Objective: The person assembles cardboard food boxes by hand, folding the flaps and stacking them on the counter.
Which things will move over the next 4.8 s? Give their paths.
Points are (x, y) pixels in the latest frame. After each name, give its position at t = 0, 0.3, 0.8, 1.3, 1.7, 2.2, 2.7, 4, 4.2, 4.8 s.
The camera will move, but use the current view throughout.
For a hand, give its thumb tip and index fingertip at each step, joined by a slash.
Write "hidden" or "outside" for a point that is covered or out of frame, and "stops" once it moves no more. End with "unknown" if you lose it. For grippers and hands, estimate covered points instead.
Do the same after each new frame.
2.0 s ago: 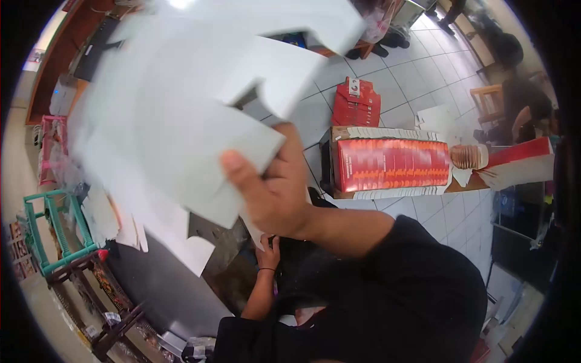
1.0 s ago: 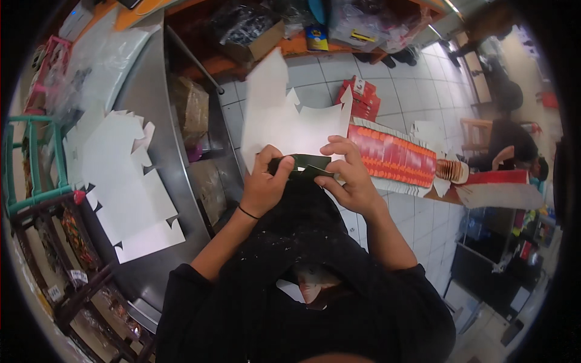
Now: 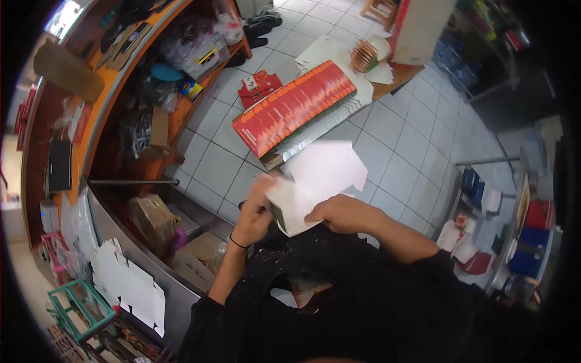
single red, green and white cardboard food box: (313, 186) (340, 203) (317, 190) (234, 187) (160, 195) (110, 272) hidden hidden hidden hidden
short stack of nested red cardboard food boxes: (259, 88) (259, 88) (259, 88) (259, 88) (259, 88) (259, 88) (259, 88) (253, 75) (251, 74) (246, 83)
left hand: (261, 207)/(267, 190) (306, 214)/(311, 210) (295, 201)/(288, 200) (230, 199)/(234, 202) (165, 211)/(168, 219) (112, 283)/(118, 293) (121, 111)/(119, 116) (253, 70)/(257, 77) (252, 74)/(256, 80) unknown
right hand: (326, 220)/(309, 215) (330, 212)/(328, 217) (336, 202)/(323, 190) (253, 184)/(242, 174) (176, 192)/(167, 186) (177, 163)/(169, 160) (209, 109)/(211, 107) (238, 83)/(238, 85) (235, 77)/(236, 79) (255, 98)/(263, 94)

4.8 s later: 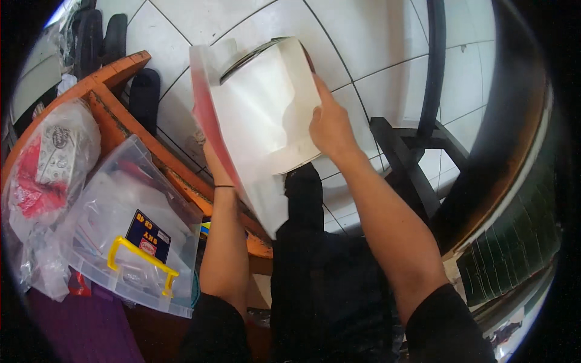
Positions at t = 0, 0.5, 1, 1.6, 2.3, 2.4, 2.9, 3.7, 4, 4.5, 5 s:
short stack of nested red cardboard food boxes: (261, 113) (266, 261) hidden hidden hidden hidden hidden hidden hidden hidden hidden
right hand: (321, 103)/(316, 70) (363, 277)/(383, 239) unknown

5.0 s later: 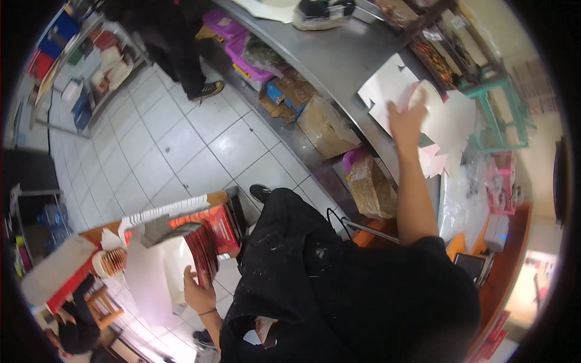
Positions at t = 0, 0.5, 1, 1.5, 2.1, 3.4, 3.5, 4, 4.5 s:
single red, green and white cardboard food box: (440, 118) (167, 137) (175, 293) (167, 281) (178, 279) (185, 282) (187, 281) (169, 288) hidden
short stack of nested red cardboard food boxes: (177, 259) (170, 267) (163, 273) (181, 271) (189, 271) (187, 272) (187, 271) (177, 279) (185, 253)
left hand: (205, 272)/(190, 267) (211, 270)/(197, 270) (221, 273)/(188, 286) (208, 278)/(203, 285) (204, 288)/(202, 287) (181, 305)/(174, 319) (195, 312)/(192, 324) (187, 322)/(192, 302) (180, 268)/(196, 269)
right hand: (383, 101)/(415, 88) (273, 162)/(278, 155) (202, 209)/(196, 209) (176, 234)/(162, 238) (181, 237)/(172, 233) (175, 249)/(175, 244) (178, 248)/(177, 242) (192, 260)/(181, 245) (192, 234)/(176, 223)

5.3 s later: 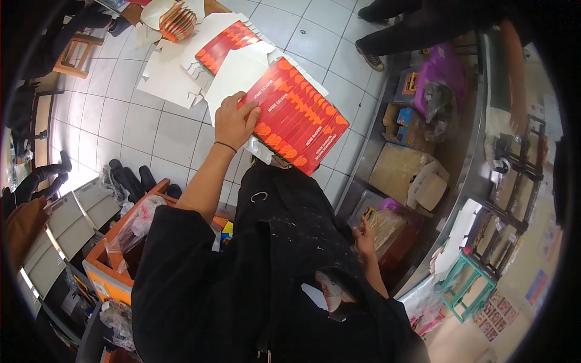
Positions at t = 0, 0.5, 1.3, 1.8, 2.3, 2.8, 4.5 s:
short stack of nested red cardboard food boxes: (281, 107) (291, 109) (288, 110) (287, 108) (286, 111) (294, 109) (295, 109)
left hand: (260, 110)/(256, 96) (265, 113)/(275, 104) (281, 125)/(290, 121) (291, 133)/(295, 127) (300, 141)/(302, 133) (312, 149)/(318, 126) (363, 241)/(358, 225)
right hand: (354, 226)/(361, 215) (338, 246)/(344, 239) (336, 246)/(341, 240) (336, 248)/(341, 242) (334, 250)/(338, 244) (328, 243)/(333, 237) (342, 191)/(343, 185)

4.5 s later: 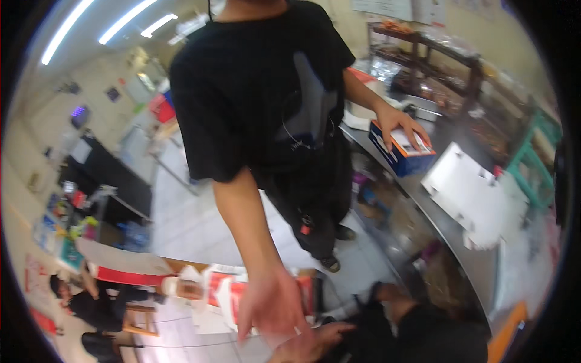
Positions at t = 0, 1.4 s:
left hand: (335, 336)/(337, 327) outside
right hand: (375, 296)/(374, 291) outside/(346, 361)

